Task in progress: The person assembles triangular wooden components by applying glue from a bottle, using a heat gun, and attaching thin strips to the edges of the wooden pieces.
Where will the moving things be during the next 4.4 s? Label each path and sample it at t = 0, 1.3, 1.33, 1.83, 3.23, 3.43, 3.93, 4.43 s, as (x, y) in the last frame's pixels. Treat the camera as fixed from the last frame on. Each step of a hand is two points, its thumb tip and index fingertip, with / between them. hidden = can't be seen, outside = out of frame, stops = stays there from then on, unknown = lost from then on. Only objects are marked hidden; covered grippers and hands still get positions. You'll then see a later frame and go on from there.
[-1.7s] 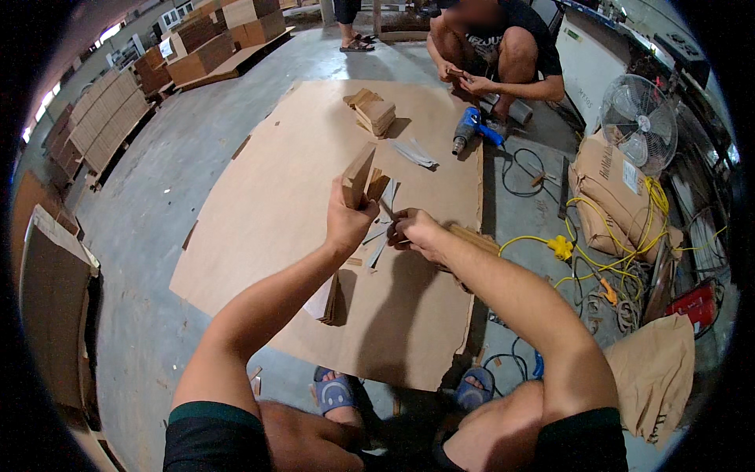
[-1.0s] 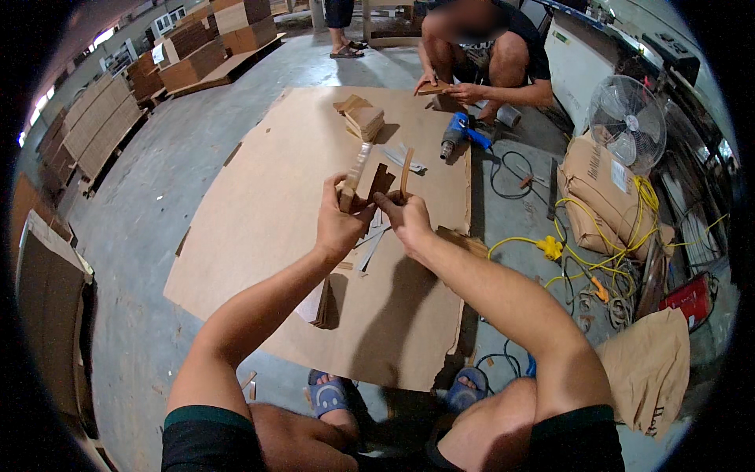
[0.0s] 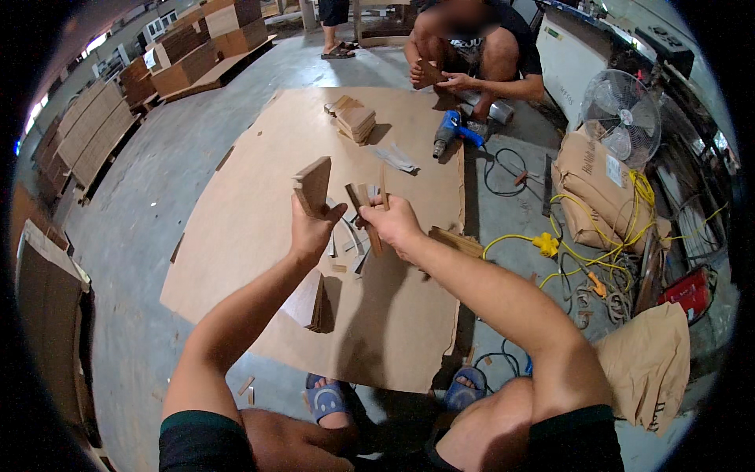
triangular wooden piece: (314, 186) (286, 185) (286, 187) (275, 187) (376, 268) (374, 275) (367, 291) (364, 308)
blue heat gun: (528, 367) (528, 367) (528, 367) (528, 367) (534, 315) (557, 309) (529, 300) (525, 299)
thin edge-banding strip: (385, 186) (379, 187) (377, 187) (370, 246) (405, 333) stops
left hand: (343, 206)/(319, 188) (303, 209)/(282, 195) (302, 210)/(281, 196) (302, 205)/(286, 199) (383, 284)/(387, 296) (384, 290)/(388, 301) (378, 306)/(382, 316) (375, 327)/(377, 333)
right hand: (360, 209)/(363, 211) (380, 215)/(390, 216) (381, 215)/(392, 215) (389, 271)/(397, 261) (531, 339)/(533, 336) (545, 335)/(549, 331) (534, 324)/(539, 312) (532, 322)/(535, 309)

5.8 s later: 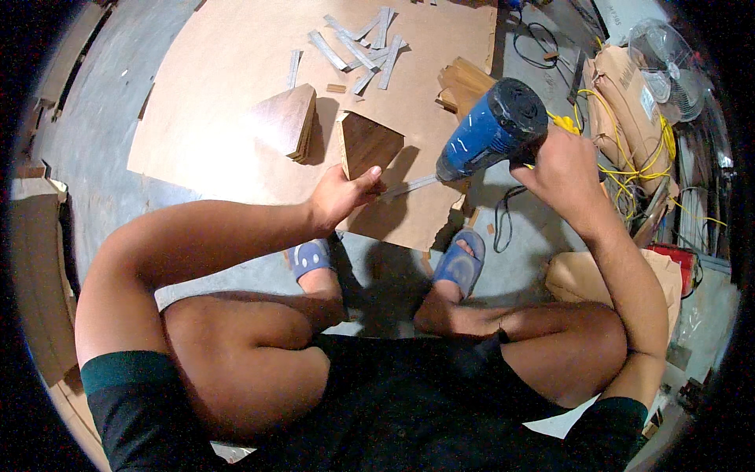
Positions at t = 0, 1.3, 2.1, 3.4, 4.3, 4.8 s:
triangular wooden piece: (368, 143) (356, 135) (335, 121) (324, 133) stops
blue heat gun: (493, 130) (486, 130) (462, 136) (437, 146) (492, 145) (499, 145)
left hand: (379, 167)/(380, 179) (371, 156)/(373, 167) (359, 139)/(357, 142) (347, 156)/(339, 144) (355, 155)/(353, 154) (351, 157)/(348, 152)
right hand: (522, 164)/(538, 146) (516, 167)/(532, 143) (497, 170)/(505, 146) (472, 167)/(475, 145) (512, 170)/(524, 153) (522, 170)/(535, 155)

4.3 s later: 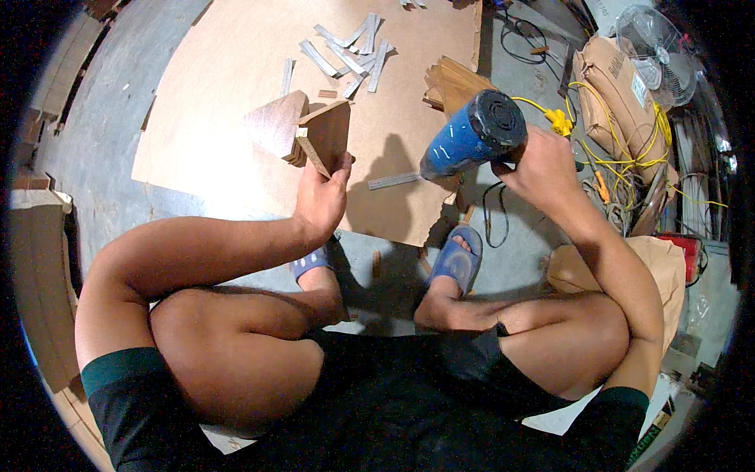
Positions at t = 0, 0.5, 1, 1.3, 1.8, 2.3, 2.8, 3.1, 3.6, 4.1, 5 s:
triangular wooden piece: (326, 136) (321, 136) (318, 133) (310, 136) (310, 129) (337, 115) (393, 134) (408, 136) (423, 148) (407, 157) (403, 160)
blue heat gun: (475, 135) (485, 135) (439, 131) (425, 130) (525, 134) (536, 193) stops
thin edge-banding strip: (398, 179) (398, 179) (398, 179) (398, 179) (398, 179) (398, 179) (398, 179) (398, 179) (398, 179) (398, 179) (415, 180)
left hand: (348, 154)/(347, 154) (344, 156)/(342, 153) (341, 152)/(342, 155) (335, 154)/(335, 157) (329, 140)/(340, 151) (340, 122)/(339, 129) (396, 149)/(392, 138) (401, 153)/(398, 138) (415, 165)/(407, 153) (394, 175)/(382, 167) (389, 177)/(380, 168)
right hand: (501, 162)/(512, 144) (512, 161)/(523, 145) (471, 159)/(481, 140) (462, 157)/(470, 135) (541, 170)/(558, 164) (531, 209)/(532, 215) (499, 182)/(500, 187) (442, 152)/(441, 135) (448, 160)/(446, 136) (438, 165)/(430, 142) (435, 167)/(425, 145)

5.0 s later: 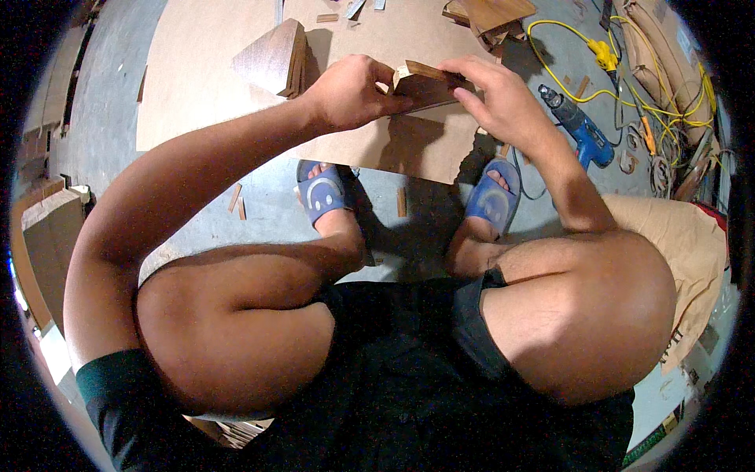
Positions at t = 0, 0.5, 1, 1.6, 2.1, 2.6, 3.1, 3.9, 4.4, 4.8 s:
triangular wooden piece: (421, 85) (423, 89) (427, 88) (432, 87) (434, 87) (440, 90) (434, 92) outside outside outside
thin edge-banding strip: (425, 106) (426, 108) (429, 108) hidden hidden hidden hidden outside hidden hidden
left hand: (406, 105)/(395, 96) (405, 109)/(392, 99) (406, 106)/(395, 96) (412, 105)/(403, 96) (414, 105)/(405, 96) (416, 106)/(402, 97) (409, 107)/(399, 96) outside unknown

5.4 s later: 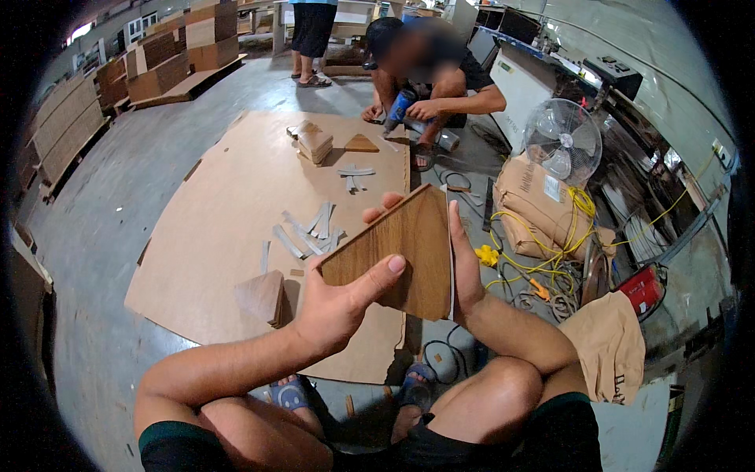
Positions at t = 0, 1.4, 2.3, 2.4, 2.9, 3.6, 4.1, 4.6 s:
triangular wooden piece: (401, 254) (381, 252) (397, 275) (397, 274) (394, 315) (387, 316) (400, 320) (398, 327)
thin edge-banding strip: (451, 253) (435, 253) (450, 283) (441, 283) (411, 284) (416, 291) (424, 294) (425, 307)
left hand: (403, 256)/(399, 236) (376, 245)/(376, 225) (402, 287)/(393, 263) (394, 312)/(398, 271) (368, 339)/(396, 336) (395, 301)/(396, 297) (406, 313)/(406, 295) (404, 326)/(401, 310)
right hand: (464, 194)/(388, 196) (446, 279)/(394, 222) (493, 213)/(413, 215) (487, 190)/(400, 194) (414, 311)/(386, 273) (410, 268)/(381, 252) (408, 247)/(367, 274) (411, 228)/(372, 278)

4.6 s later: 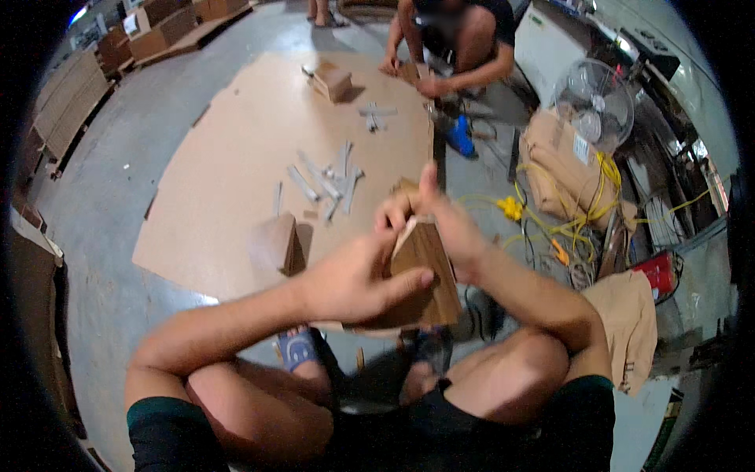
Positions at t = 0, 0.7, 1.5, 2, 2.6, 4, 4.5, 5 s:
triangular wooden piece: (415, 281) (398, 269) (398, 256) (399, 259) (408, 278) (416, 279) (415, 282) (368, 241)
thin edge-banding strip: (446, 260) (434, 245) (433, 229) (436, 232) (444, 261) (450, 263) (449, 262) (397, 204)
left hand: (422, 280)/(419, 262) (415, 247)/(417, 237) (406, 226)/(409, 223) (409, 223)/(412, 221) (424, 255)/(426, 250) (421, 275)/(424, 244) (425, 267)/(422, 248) (353, 209)/(369, 196)
right hand: (435, 169)/(389, 223) (490, 143)/(413, 110) (514, 146)/(419, 109) (516, 144)/(426, 110) (491, 161)/(405, 130) (444, 211)/(380, 224) (435, 201)/(382, 215) (434, 209)/(382, 215)

